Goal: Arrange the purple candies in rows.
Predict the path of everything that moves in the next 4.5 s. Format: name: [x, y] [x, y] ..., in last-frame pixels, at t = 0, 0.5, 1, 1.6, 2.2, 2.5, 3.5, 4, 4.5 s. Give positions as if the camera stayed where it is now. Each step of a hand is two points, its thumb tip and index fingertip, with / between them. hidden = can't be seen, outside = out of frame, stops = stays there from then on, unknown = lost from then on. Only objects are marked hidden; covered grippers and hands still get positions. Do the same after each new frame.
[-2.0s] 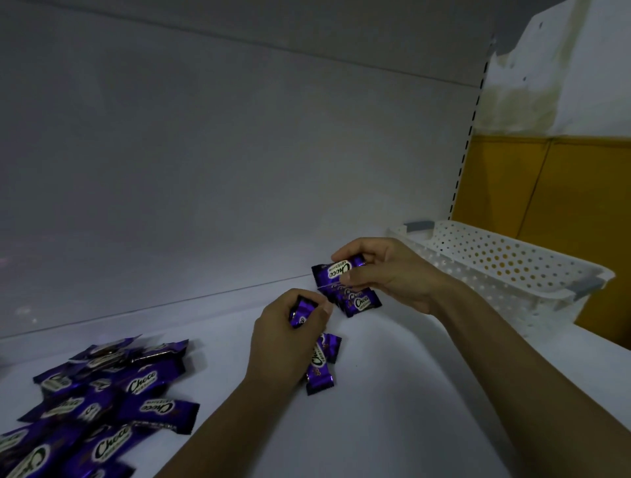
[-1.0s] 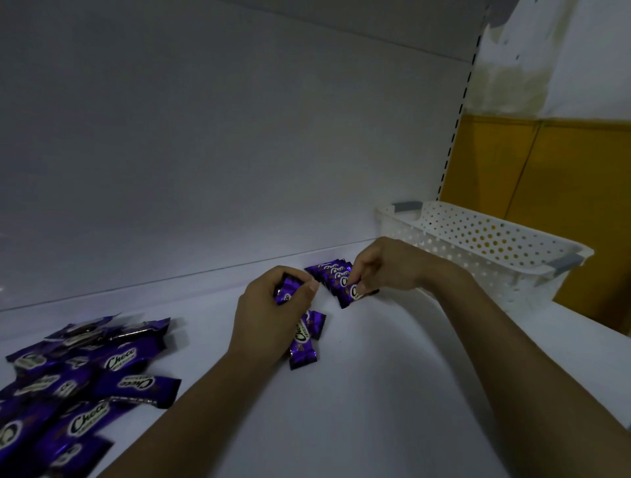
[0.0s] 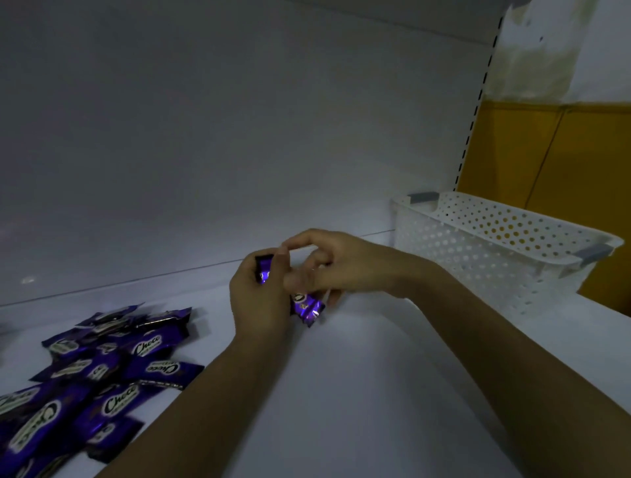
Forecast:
purple Choco candy: [304, 304] [308, 254] [330, 236] [352, 229] [371, 277] [371, 283] stops
purple Choco candy: hidden [285, 272] [299, 264] [304, 264] [308, 264] [309, 265] [316, 264] [329, 244] [367, 259]
handful of purple candies: [281, 286] [287, 284] [293, 282] [296, 287] stops
left hand: [280, 246]/[288, 251] [303, 285]/[290, 243] [295, 271]/[295, 242] [295, 263]/[307, 248] [299, 260]/[308, 246] [301, 260]/[309, 246] [304, 264]/[301, 242] [304, 267]/[296, 247] [314, 270]/[289, 247]
right hand: [283, 278]/[281, 251] [306, 265]/[305, 260] [323, 245]/[322, 238] [349, 229]/[349, 238] [369, 279]/[365, 269] [372, 279]/[366, 270] [314, 272]/[320, 273] [322, 244]/[325, 235] [367, 265]/[364, 255]

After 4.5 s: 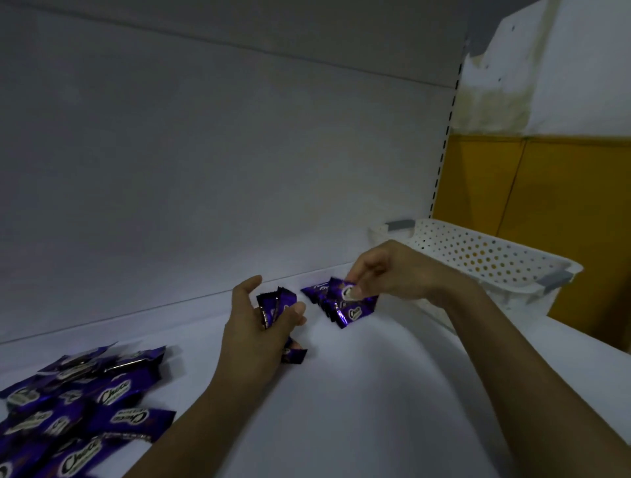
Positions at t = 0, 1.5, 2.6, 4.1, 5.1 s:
purple Choco candy: [348, 292] [362, 317] hidden hidden hidden
purple Choco candy: hidden [314, 284] [378, 327] [367, 322] hidden
purple Choco candy: hidden hidden hidden [315, 262] [377, 331]
purple Choco candy: hidden hidden hidden [304, 333] [300, 319]
left hand: [297, 304]/[272, 280] [287, 283]/[299, 304] [290, 288]/[302, 309] [305, 334]/[312, 310] [309, 326]/[300, 296]
right hand: [349, 296]/[346, 286] [317, 269]/[320, 280] [374, 323]/[369, 318] [317, 263]/[315, 263] [388, 326]/[381, 320]

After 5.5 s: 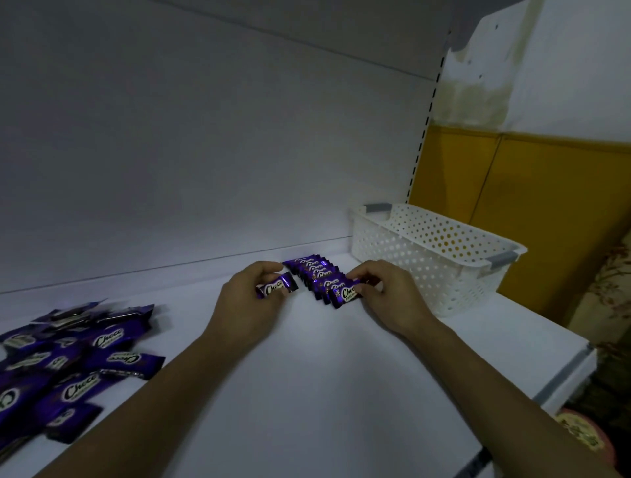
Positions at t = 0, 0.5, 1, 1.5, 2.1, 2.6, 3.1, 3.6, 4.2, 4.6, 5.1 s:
purple Choco candy: [276, 287] [287, 286] [303, 290] [349, 289] [359, 298] [359, 297] [355, 295] [353, 298] [358, 297] stops
left hand: [278, 288]/[287, 267] [291, 292]/[287, 271] [307, 300]/[303, 284] [286, 295]/[294, 293] [299, 288]/[293, 274] [310, 300]/[297, 298] [330, 319]/[314, 286] [349, 318]/[312, 281] [343, 306]/[317, 266] [185, 352]/[164, 288] [147, 367]/[132, 317]
right hand: [357, 286]/[346, 278] [349, 287]/[344, 274] [332, 282]/[331, 268] [352, 286]/[346, 283] [361, 288]/[354, 282] [362, 294]/[356, 285] [358, 290]/[356, 277] [357, 290]/[359, 274] [361, 276]/[361, 252] [207, 334]/[193, 313] [146, 343]/[117, 343]

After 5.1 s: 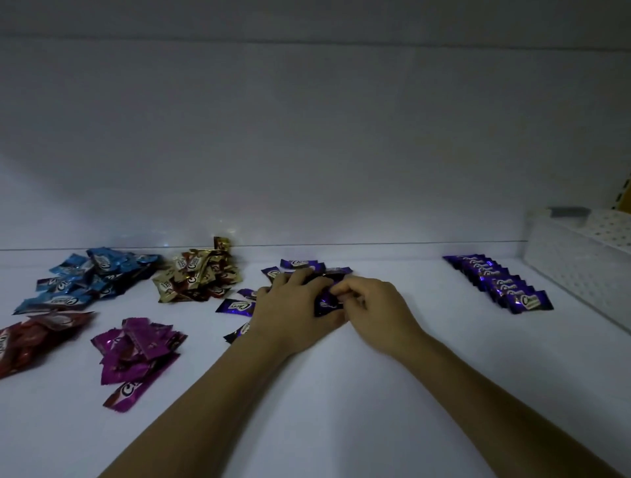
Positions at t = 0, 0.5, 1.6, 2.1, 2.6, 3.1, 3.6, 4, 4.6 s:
handful of purple candies: [323, 299] [316, 297] [456, 289] [488, 312] [485, 310] [492, 311] [486, 312] [489, 307] [472, 296]
purple Choco candy: hidden [336, 282] [525, 285] [578, 322] [559, 330] [533, 308] [530, 308] [531, 305] hidden
purple Choco candy: hidden hidden [464, 305] [494, 327] [492, 327] [495, 327] [491, 327] [493, 322] [487, 312]
left hand: [348, 310]/[335, 275] [322, 280]/[324, 274] [460, 256]/[467, 267] [488, 273]/[488, 289] [488, 272]/[479, 290] [489, 273]/[493, 287] [485, 272]/[485, 288] [487, 268]/[485, 284] [469, 262]/[477, 273]
right hand: [346, 294]/[328, 290] [354, 291]/[338, 291] [519, 294]/[535, 284] [578, 316]/[569, 307] [548, 325]/[551, 323] [544, 295]/[528, 297] [530, 302]/[544, 277] [531, 303]/[541, 279] [496, 304]/[515, 312]

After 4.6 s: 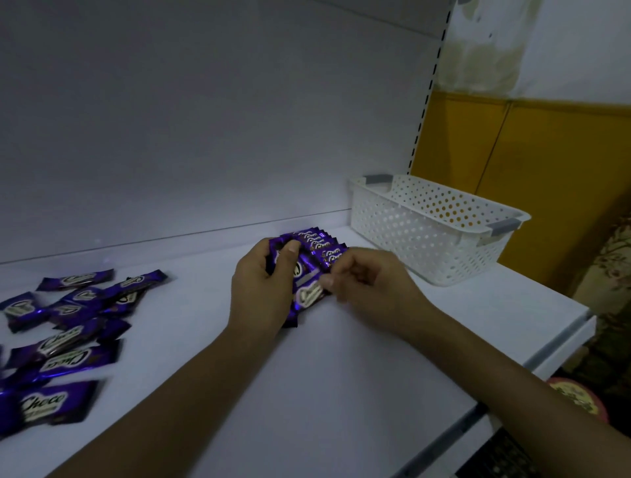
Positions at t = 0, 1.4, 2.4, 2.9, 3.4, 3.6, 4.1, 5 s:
handful of purple candies: [298, 277] [290, 276] [308, 282] [311, 283] [306, 279] [304, 280] [315, 285] [293, 289]
purple Choco candy: [312, 292] [358, 280] [363, 280] [366, 280] hidden hidden hidden hidden
purple Choco candy: hidden hidden [344, 268] [389, 237] [371, 287] [369, 286] [373, 285] hidden
purple Choco candy: hidden hidden [310, 264] [314, 266] [307, 262] [306, 262] [318, 270] [370, 276]
left hand: [290, 240]/[300, 251] [291, 243]/[299, 257] [329, 260]/[333, 263] [328, 256]/[326, 284] [322, 254]/[323, 279] [321, 253]/[321, 279] [334, 264]/[332, 289] [317, 250]/[323, 279]
right hand: [319, 280]/[334, 286] [374, 272]/[365, 265] [340, 264]/[340, 278] [394, 239]/[385, 238] [374, 279]/[364, 276] [368, 276]/[361, 274] [378, 241]/[378, 255] [376, 271]/[368, 260]

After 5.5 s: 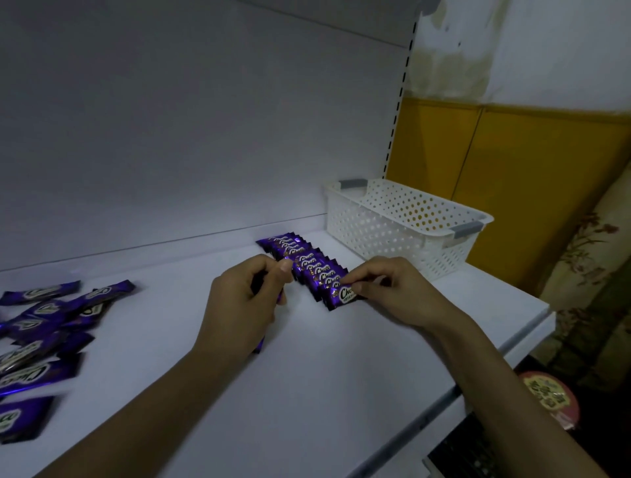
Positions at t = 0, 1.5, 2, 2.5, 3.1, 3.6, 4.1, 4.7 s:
purple Choco candy: hidden [313, 285] [367, 328] [352, 311] [351, 305] [346, 306] stops
purple Choco candy: hidden [264, 286] [273, 285] [273, 280] [272, 275] [290, 282] [309, 291] [376, 324]
left hand: [283, 258]/[289, 285] [292, 279]/[298, 279] [296, 275]/[302, 282] [268, 292]/[294, 256] [275, 282]/[280, 235] [305, 290]/[308, 247] [317, 296]/[311, 316] [316, 298]/[319, 279]
right hand: [352, 285]/[340, 282] [312, 281]/[314, 271] [395, 320]/[371, 324] [352, 308]/[347, 291] [353, 297]/[344, 282] [297, 266]/[294, 266] [324, 280]/[323, 270] [384, 313]/[370, 311]

